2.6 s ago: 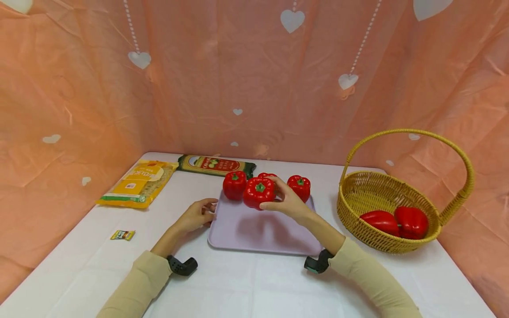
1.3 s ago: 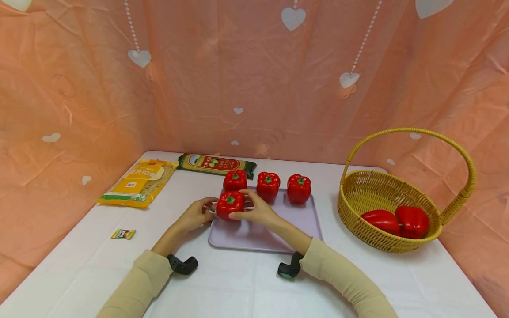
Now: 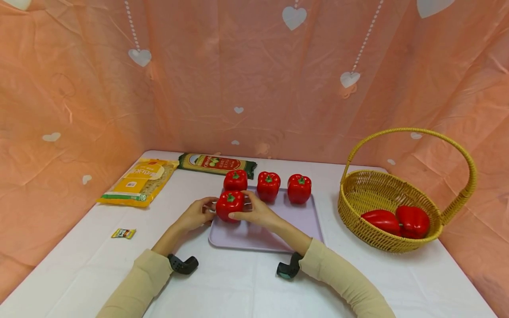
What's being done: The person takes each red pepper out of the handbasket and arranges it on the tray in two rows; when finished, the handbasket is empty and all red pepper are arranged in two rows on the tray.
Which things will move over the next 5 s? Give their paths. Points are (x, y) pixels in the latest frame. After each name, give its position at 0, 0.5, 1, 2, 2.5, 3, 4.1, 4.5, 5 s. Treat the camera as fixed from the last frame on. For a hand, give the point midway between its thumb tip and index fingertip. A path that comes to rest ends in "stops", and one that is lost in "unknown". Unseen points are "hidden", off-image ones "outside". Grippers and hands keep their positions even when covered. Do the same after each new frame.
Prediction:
red bell pepper: (413, 222) (413, 222) (413, 222) (413, 222) (413, 222) (413, 222) (408, 220) (406, 219) (397, 196)
right hand: (233, 203) (243, 198) (282, 186) (384, 164) (405, 167) (400, 182) (395, 206) (394, 205) (392, 185)

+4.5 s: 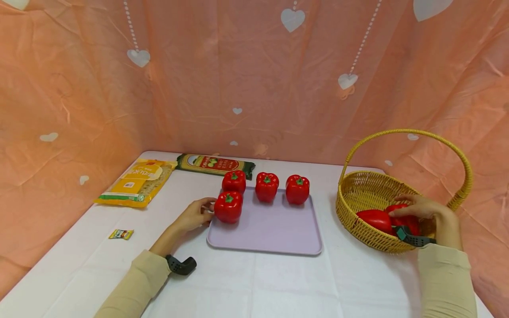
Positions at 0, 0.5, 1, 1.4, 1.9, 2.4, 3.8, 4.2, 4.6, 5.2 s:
red bell pepper: (403, 219) (395, 197) (383, 181) (355, 180) (322, 183) (288, 195) (263, 207) stops
right hand: (391, 206) (390, 186) (378, 174) (352, 175) (317, 179) (283, 193) (264, 206) (266, 205) (267, 205) (273, 198)

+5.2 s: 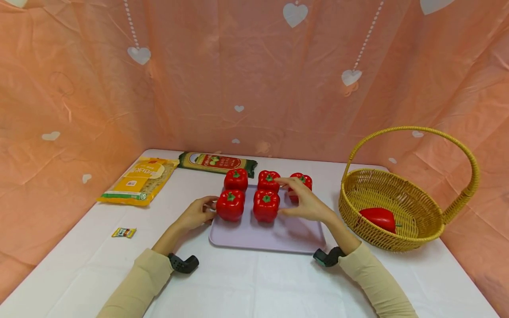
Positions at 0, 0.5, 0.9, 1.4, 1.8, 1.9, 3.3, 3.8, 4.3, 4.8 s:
red bell pepper: (379, 220) (379, 220) (379, 220) (379, 220) (379, 220) (379, 220) (376, 216) (375, 198) (371, 185) (340, 186)
right hand: (275, 196) (312, 177) (352, 166) (371, 174) (372, 183) (373, 185) (374, 211) (375, 191) (367, 182) (340, 182)

